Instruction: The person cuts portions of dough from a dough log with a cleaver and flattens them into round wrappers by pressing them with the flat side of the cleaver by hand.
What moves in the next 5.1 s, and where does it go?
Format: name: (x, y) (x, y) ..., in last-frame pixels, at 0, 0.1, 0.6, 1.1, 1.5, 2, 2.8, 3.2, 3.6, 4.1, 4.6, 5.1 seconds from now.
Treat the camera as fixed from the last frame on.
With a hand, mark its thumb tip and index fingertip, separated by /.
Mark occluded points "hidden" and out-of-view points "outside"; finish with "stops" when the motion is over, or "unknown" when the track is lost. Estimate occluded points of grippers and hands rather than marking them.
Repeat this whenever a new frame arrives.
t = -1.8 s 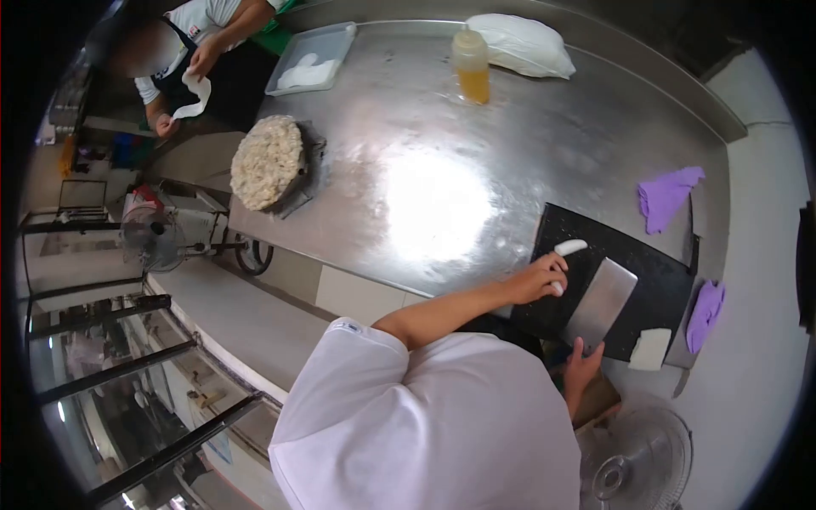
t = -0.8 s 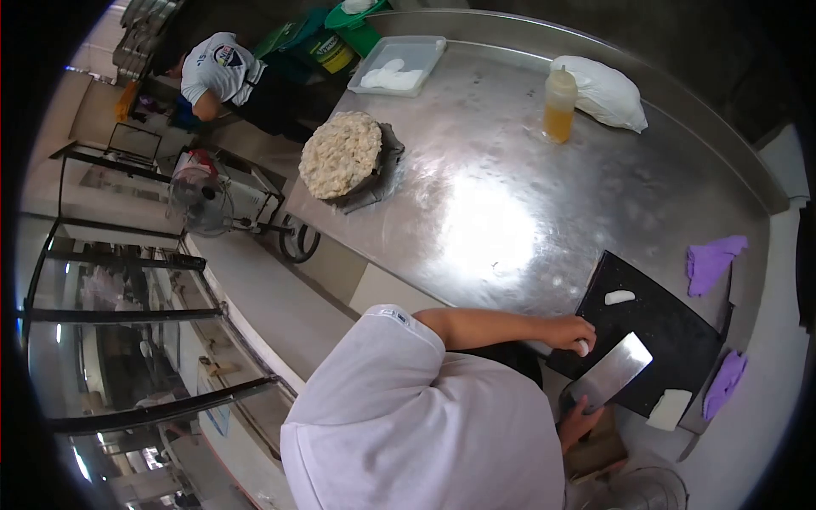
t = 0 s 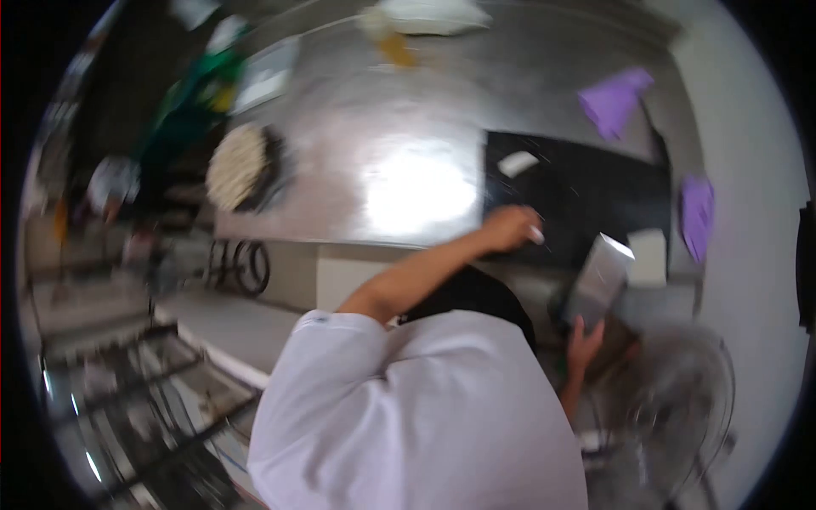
steel cleaver with green handle: (599, 280) (603, 292) (576, 352) (613, 322) (614, 301) (608, 292) (655, 277) (643, 274) (585, 345) (491, 415) (489, 415) (506, 384)
white dough piece: (535, 235) (536, 230) (535, 244) (546, 254) (542, 249) (538, 247) hidden hidden hidden hidden hidden hidden
left hand: (534, 233)/(535, 229) (535, 227)/(536, 226) (539, 240)/(561, 228) (556, 250)/(570, 246) (541, 250)/(545, 238) (539, 241)/(540, 235) (581, 256)/(585, 221) (580, 277)/(587, 245) (593, 279)/(600, 262) (587, 262)/(593, 241) (591, 270)/(594, 249) (589, 258)/(593, 240)
right hand: (579, 314)/(596, 311) (581, 323)/(590, 321) (547, 364)/(550, 371) (586, 339)/(587, 345) (591, 322)/(597, 322) (588, 318)/(595, 318) (651, 289)/(640, 292) (637, 284)/(629, 295) (561, 360)/(547, 367) (459, 416)/(448, 412) (458, 415)/(449, 412) (472, 387)/(464, 389)

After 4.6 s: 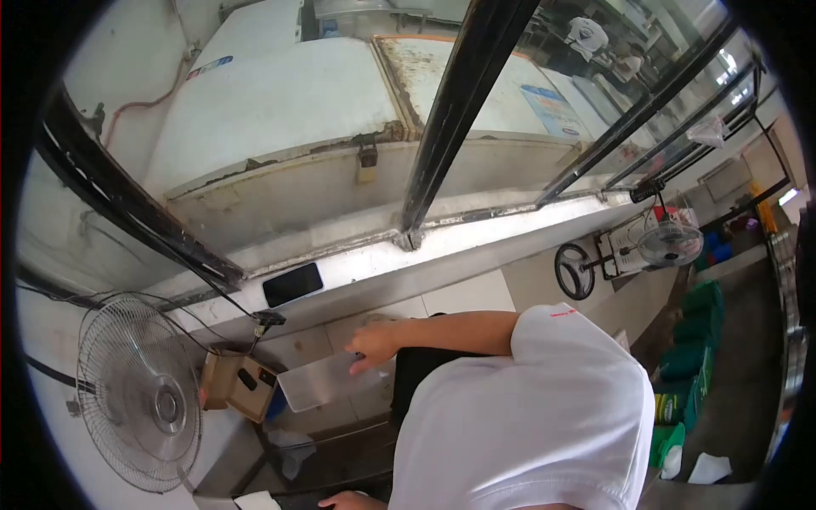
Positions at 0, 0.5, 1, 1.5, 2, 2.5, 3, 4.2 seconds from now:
steel cleaver with green handle: (324, 381) (328, 413) (332, 418) (342, 418) (354, 494) outside outside (351, 504)
left hand: (312, 499)/(317, 509) (315, 498)/(318, 508) (313, 498)/outside (309, 493)/outside outside (324, 499)/outside (321, 494)/outside (339, 483)/(306, 498)
right hand: (355, 372)/(360, 352) (357, 399)/(359, 380) (363, 404)/(360, 383) (367, 401)/(365, 385) (356, 482)/(339, 476) (345, 487)/(322, 487) (351, 485)/(324, 483) (363, 482)/(337, 475)

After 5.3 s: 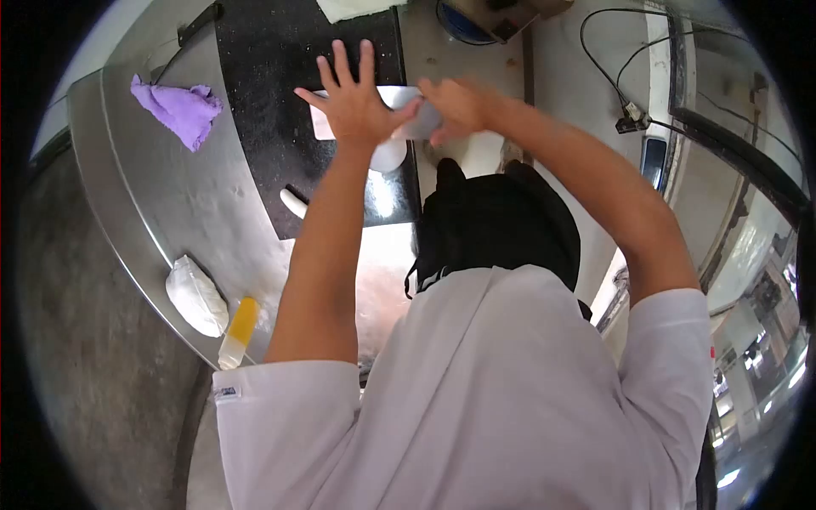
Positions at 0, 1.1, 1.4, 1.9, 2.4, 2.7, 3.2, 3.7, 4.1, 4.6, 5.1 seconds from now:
steel cleaver with green handle: (374, 113) (381, 123) (369, 96) (373, 104) (386, 104) (374, 121) (366, 106) (446, 139) (497, 165) (384, 134) (398, 152)
white dough piece: (388, 153) (388, 153) (388, 153) (388, 153) (388, 153) (388, 153) (388, 153) (388, 153) (380, 148) (373, 166) (287, 80)
left hand: (419, 94)/(370, 38) (422, 102)/(373, 49) (405, 67)/(340, 26) (414, 71)/(352, 27) (426, 78)/(375, 29) (408, 93)/(368, 36) (404, 94)/(374, 31) unknown
right hand: (432, 134)/(430, 91) (453, 143)/(431, 98) (437, 105)/(410, 61) (443, 107)/(411, 64) (447, 120)/(423, 76) (425, 134)/(413, 90) (413, 134)/(413, 86) unknown

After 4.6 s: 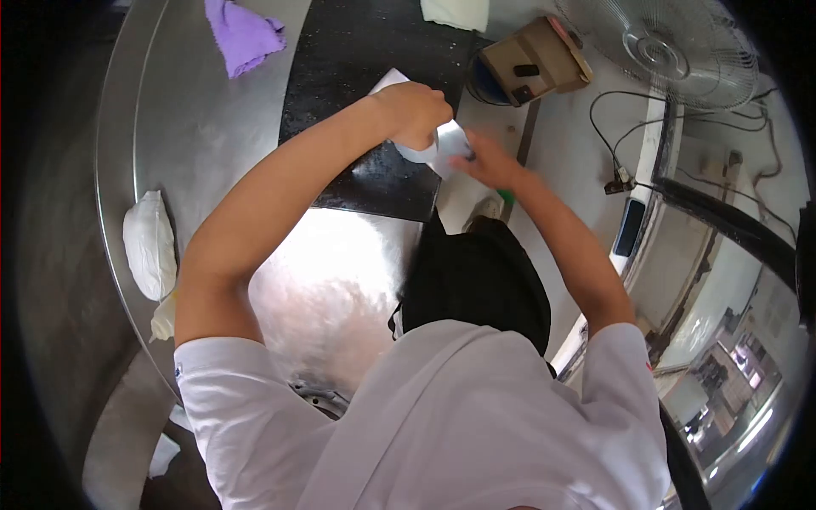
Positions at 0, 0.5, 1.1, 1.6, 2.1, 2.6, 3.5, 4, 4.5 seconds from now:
steel cleaver with green handle: (427, 127) (434, 148) (433, 95) (333, 132) (322, 165) (487, 81) outside (467, 15) (541, 84)
white dough piece: (416, 145) (375, 39) outside stops
white dough piece: hidden hidden hidden hidden (311, 187) (409, 152) hidden hidden (419, 145)
white dough log: (347, 140) (347, 140) (325, 161) (311, 176) (308, 157) stops
left hand: (418, 130)/(427, 121) (372, 46)/(379, 27) (288, 30)/(264, 30) (318, 195)/(295, 187) (314, 187)/(303, 193) (399, 148)/(396, 138) (461, 111)/(418, 72) (472, 114)/(430, 89) (419, 56)/(400, 40)
right hand: (451, 157)/(455, 135) (476, 168)/(481, 153) (482, 95)/(481, 83) (386, 103)/(380, 91) (374, 158)/(366, 139) (504, 132)/(516, 124) (519, 5)/(510, 9) (477, 30)/(490, 37) (541, 113)/(553, 133)

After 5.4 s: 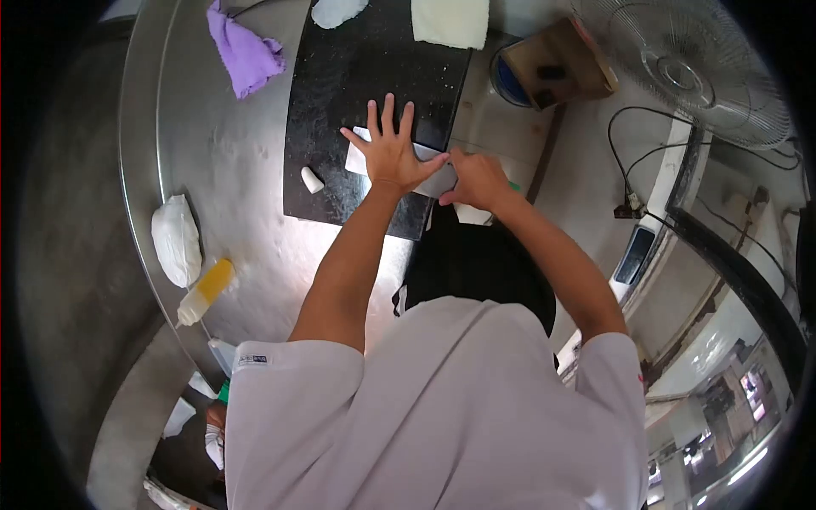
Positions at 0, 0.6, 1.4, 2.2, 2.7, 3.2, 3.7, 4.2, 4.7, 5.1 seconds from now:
steel cleaver with green handle: (398, 162) (401, 150) (398, 152) (410, 128) (403, 128) (406, 126) (417, 131) (427, 127) (408, 125) (405, 115)
left hand: (443, 151)/(405, 99) (444, 151)/(431, 94) (442, 150)/(434, 84) (456, 130)/(436, 68) (447, 118)/(409, 61) (452, 118)/(409, 59) (458, 116)/(421, 55) (468, 115)/(430, 56) (440, 122)/(439, 64) (442, 121)/(445, 59)
right hand: (444, 195)/(452, 157) (439, 196)/(458, 158) (432, 195)/(453, 156) (450, 172)/(465, 132) (459, 160)/(457, 117) (460, 157)/(459, 116) (463, 157)/(462, 114) (473, 157)/(468, 111) (445, 166)/(457, 126) (438, 164)/(456, 126)

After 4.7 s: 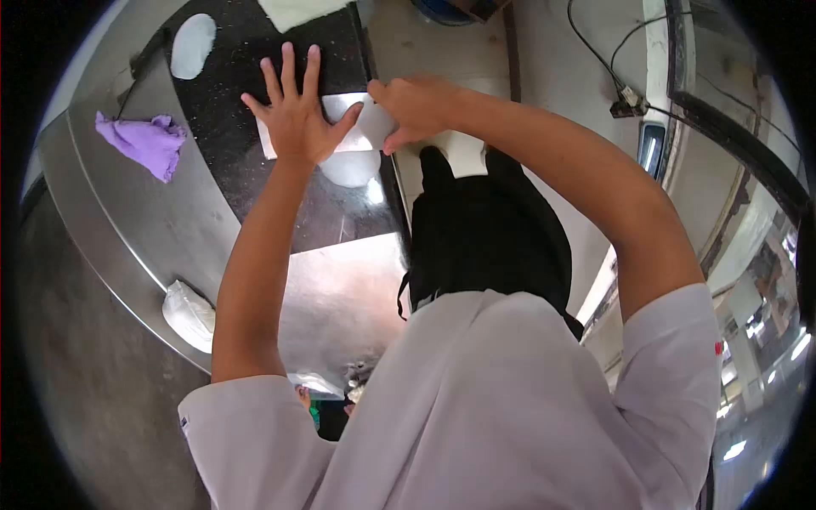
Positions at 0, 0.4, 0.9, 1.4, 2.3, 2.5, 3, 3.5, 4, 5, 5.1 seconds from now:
steel cleaver with green handle: (324, 125) (317, 115) (357, 95) (486, 127) (387, 157) (377, 134) (367, 100) (356, 81) (258, 202) (338, 127) (366, 80)
white dough piece: (349, 162) (349, 162) (349, 162) (353, 157) (317, 165) (269, 146) (171, 54) (190, 56) stops
white dough piece: hidden hidden hidden hidden hidden hidden hidden hidden hidden (326, 216) (353, 188)
left hand: (359, 100)/(318, 43) (359, 99)/(321, 34) (352, 169)/(365, 118) (345, 131)/(352, 124) (307, 174)/(294, 150) (271, 158)/(247, 138) (179, 65)/(158, 62) (181, 120)/(162, 123) (287, 247)/(271, 249) (325, 217)/(316, 216) (344, 184)/(334, 180)
right hand: (389, 146)/(381, 95) (380, 146)/(382, 93) (398, 125)/(399, 84) (510, 181)/(530, 176) (430, 164)/(418, 137) (432, 130)/(413, 111) (422, 86)/(416, 58) (410, 60)/(405, 39) (276, 161)/(267, 148) (400, 160)/(397, 137) (429, 129)/(433, 104)

